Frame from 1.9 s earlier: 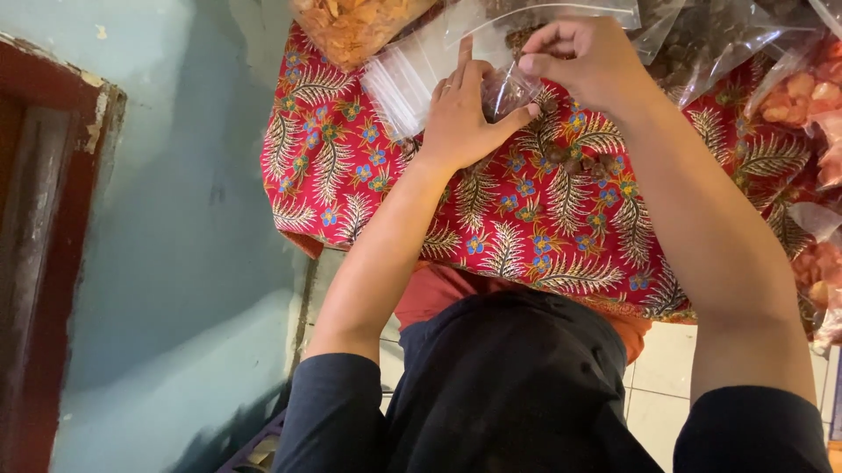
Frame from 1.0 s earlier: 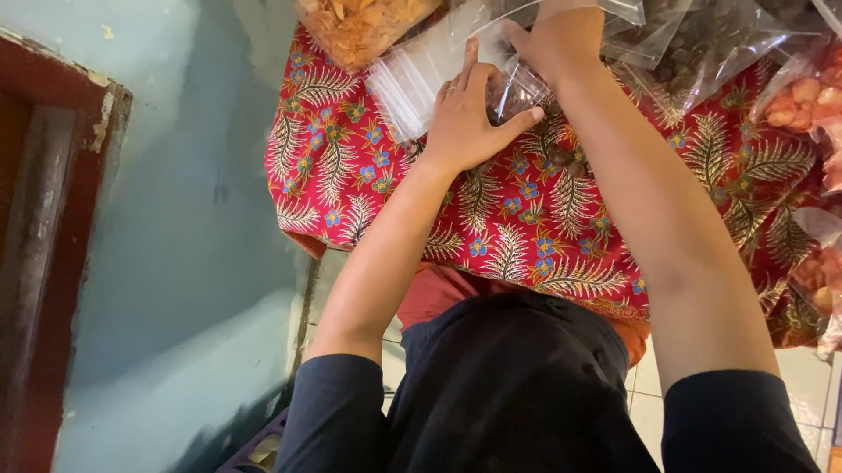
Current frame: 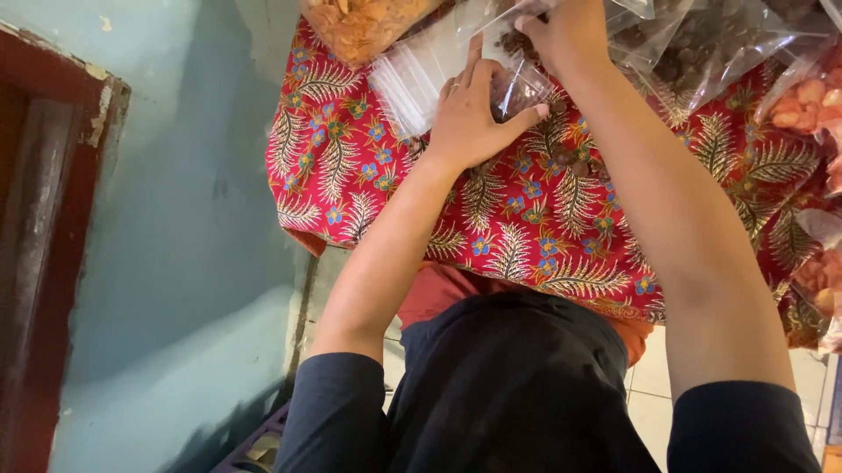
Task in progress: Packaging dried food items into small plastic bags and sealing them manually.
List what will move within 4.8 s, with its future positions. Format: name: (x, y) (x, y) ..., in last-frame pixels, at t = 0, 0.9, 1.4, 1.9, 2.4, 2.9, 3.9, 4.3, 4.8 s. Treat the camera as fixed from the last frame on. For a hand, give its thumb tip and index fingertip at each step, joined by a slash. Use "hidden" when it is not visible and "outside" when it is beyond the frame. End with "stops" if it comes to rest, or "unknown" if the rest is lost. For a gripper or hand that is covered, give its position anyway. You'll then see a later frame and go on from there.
small clear zip bag of dark dried pieces: (517, 93) (515, 91) (501, 92) (500, 86) (500, 85) (500, 83) (507, 102) stops
left hand: (543, 111)/(504, 85) (544, 110)/(505, 87) (532, 94)/(479, 29) (526, 87)/(474, 32) (525, 86)/(501, 48) (524, 86)/(475, 32) (537, 115)/(513, 92) (535, 116)/(503, 78) (538, 120)/(504, 76)
right hand: (521, 18)/(531, 21) (523, 78)/(522, 68) (520, 43)/(505, 51) (554, 63)/(554, 73) (543, 48)/(519, 45) (559, 30)/outside (562, 22)/(541, 29) (529, 25)/(524, 17) (556, 51)/(560, 37)

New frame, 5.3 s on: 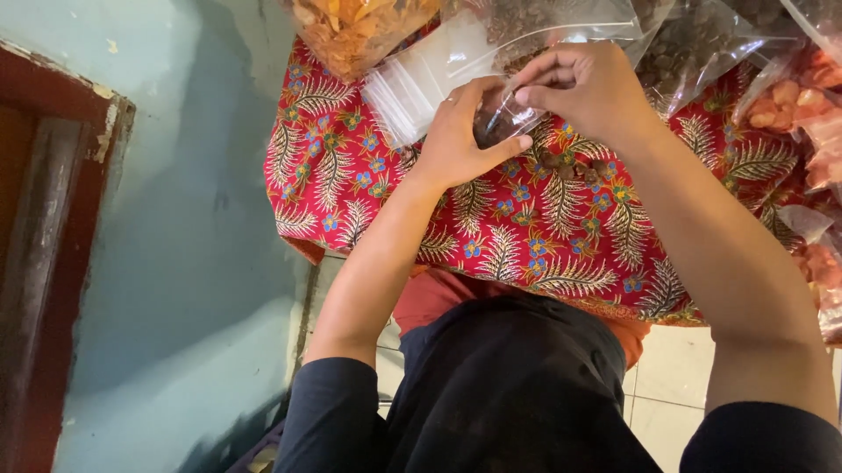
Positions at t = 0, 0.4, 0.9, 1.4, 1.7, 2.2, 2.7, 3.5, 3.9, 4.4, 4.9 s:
small clear zip bag of dark dried pieces: (504, 120) (512, 154) (529, 184) (521, 149) (533, 124) (537, 125) (522, 123) (467, 103) (466, 104) (487, 126) (488, 127)
large clear zip bag of brown dried pieces: (550, 24) (550, 24) (550, 24) (550, 24) (538, 5) stops
left hand: (527, 141)/(504, 84) (543, 184)/(528, 107) (560, 216)/(533, 117) (481, 83)/(493, 63) (465, 52)/(505, 18) (529, 123)/(514, 33) (549, 140)/(523, 43) (477, 89)/(497, 53) (484, 90)/(500, 64) (506, 125)/(520, 117) (509, 126)/(525, 88)
right hand: (519, 95)/(517, 89) (532, 148)/(513, 132) (536, 162)/(520, 152) (550, 137)/(543, 126) (564, 126)/(565, 114) (573, 108)/(572, 99) (532, 126)/(524, 111) (555, 99)/(549, 68) (516, 89)/(523, 46) (512, 22)/outside outside

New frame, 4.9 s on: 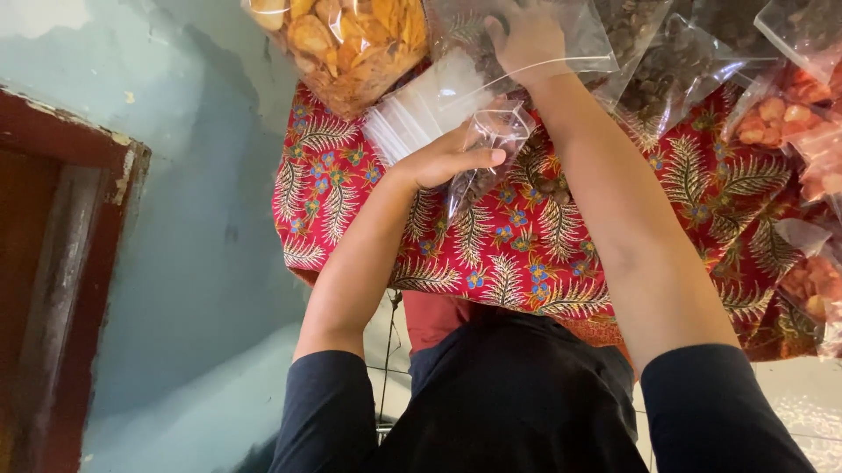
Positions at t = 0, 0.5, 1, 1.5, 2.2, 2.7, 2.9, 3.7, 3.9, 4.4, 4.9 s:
small clear zip bag of dark dried pieces: (483, 155) (483, 152) (483, 147) (484, 146) (489, 154) (486, 154) (487, 146) (477, 137) (475, 134) (485, 139) (492, 139)
left hand: (502, 154)/(516, 116) (500, 151)/(512, 105) (502, 137)/(509, 86) (502, 135)/(508, 96) (515, 174)/(522, 112) (517, 170)/(519, 94) (509, 162)/(504, 93) (496, 153)/(509, 91) (491, 146)/(509, 91) (503, 146)/(509, 121) (506, 142)/(514, 102)
right hand: (490, 17)/(493, 9) (497, 27)/(498, 31) (515, 41)/(503, 33) (525, 87)/(518, 108) (516, 122)/(514, 115) (500, 120)/(493, 120) (505, 90)/(499, 87) (533, 84)/(518, 90) (547, 112)/(546, 136) (513, 89)/(511, 31) (508, 66)/(488, 23)

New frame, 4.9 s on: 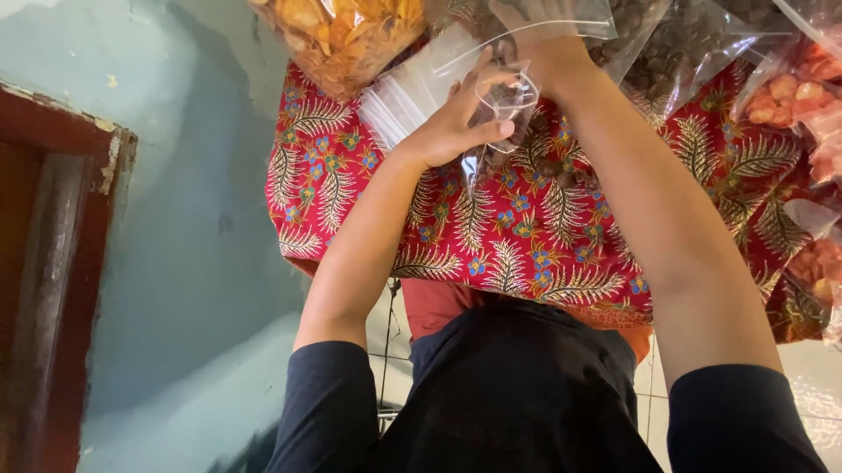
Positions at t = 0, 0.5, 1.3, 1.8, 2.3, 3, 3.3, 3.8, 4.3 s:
handful of brown dried pieces: hidden hidden hidden (538, 80) (558, 70) (522, 93) (523, 105) (527, 101) hidden
left hand: (511, 128)/(519, 85) (511, 129)/(518, 77) (503, 109)/(508, 67) (500, 119)/(509, 83) (517, 145)/(511, 77) (519, 145)/(516, 81) (520, 145)/(517, 85) (519, 144)/(520, 79) (521, 147)/(523, 77)
right hand: (512, 47)/(491, 1) (513, 28)/(510, 15) (513, 43)/(495, 24) (541, 84)/(516, 63) (534, 81)/(530, 46) (518, 100)/(497, 97) (513, 105)/(487, 94) (514, 101)/(494, 89) (522, 92)/(483, 86)

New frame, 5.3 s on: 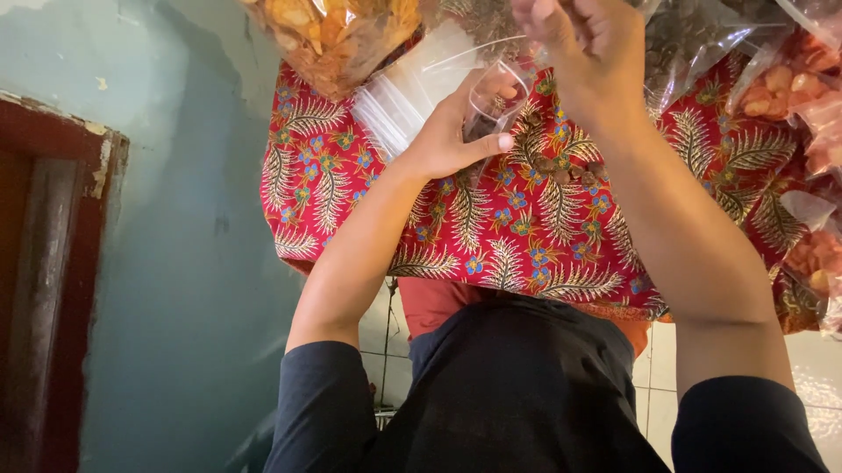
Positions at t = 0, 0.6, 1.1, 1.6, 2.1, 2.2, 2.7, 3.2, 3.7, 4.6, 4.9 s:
small clear zip bag of dark dried pieces: (488, 116) (503, 128) (496, 112) (498, 110) (493, 110) (482, 105) (482, 105) (483, 103) (484, 105) (473, 120) (474, 119)
left hand: (512, 140)/(512, 80) (516, 156)/(506, 120) (511, 133)/(506, 104) (515, 130)/(501, 69) (510, 130)/(499, 64) (506, 123)/(498, 56) (505, 122)/(491, 88) (506, 117)/(495, 56) (505, 117)/(493, 65) (507, 127)/(494, 68) (506, 128)/(494, 62)
right hand: (544, 10)/(520, 23) (515, 69)/(505, 33) (496, 53)/(505, 4) (498, 35)/(502, 6) (509, 20)/(518, 40) (516, 24)/(515, 21) (513, 37)/(535, 53) (524, 29)/(520, 45) (520, 39)/(512, 34) (487, 83)/(472, 87) (480, 81)/(472, 78)

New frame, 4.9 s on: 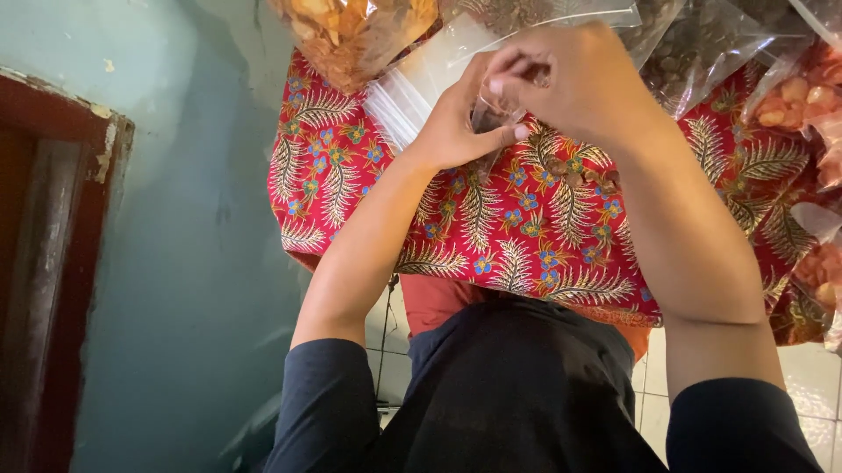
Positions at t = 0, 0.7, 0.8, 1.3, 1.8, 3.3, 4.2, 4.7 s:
small clear zip bag of dark dried pieces: (492, 117) (513, 115) (515, 113) (512, 113) (514, 109) (514, 113) (510, 109) (514, 115)
left hand: (524, 127)/(515, 60) (526, 133)/(514, 85) (526, 132)/(516, 95) (524, 126)/(503, 57) (526, 120)/(504, 82) (525, 125)/(509, 63) (523, 119)/(508, 55) (529, 129)/(517, 55)
right hand: (502, 78)/(494, 75) (529, 48)/outside (516, 43)/outside (503, 15)/outside outside (571, 43)/(553, 49) (557, 52)/(545, 34) (552, 82)/(540, 60)

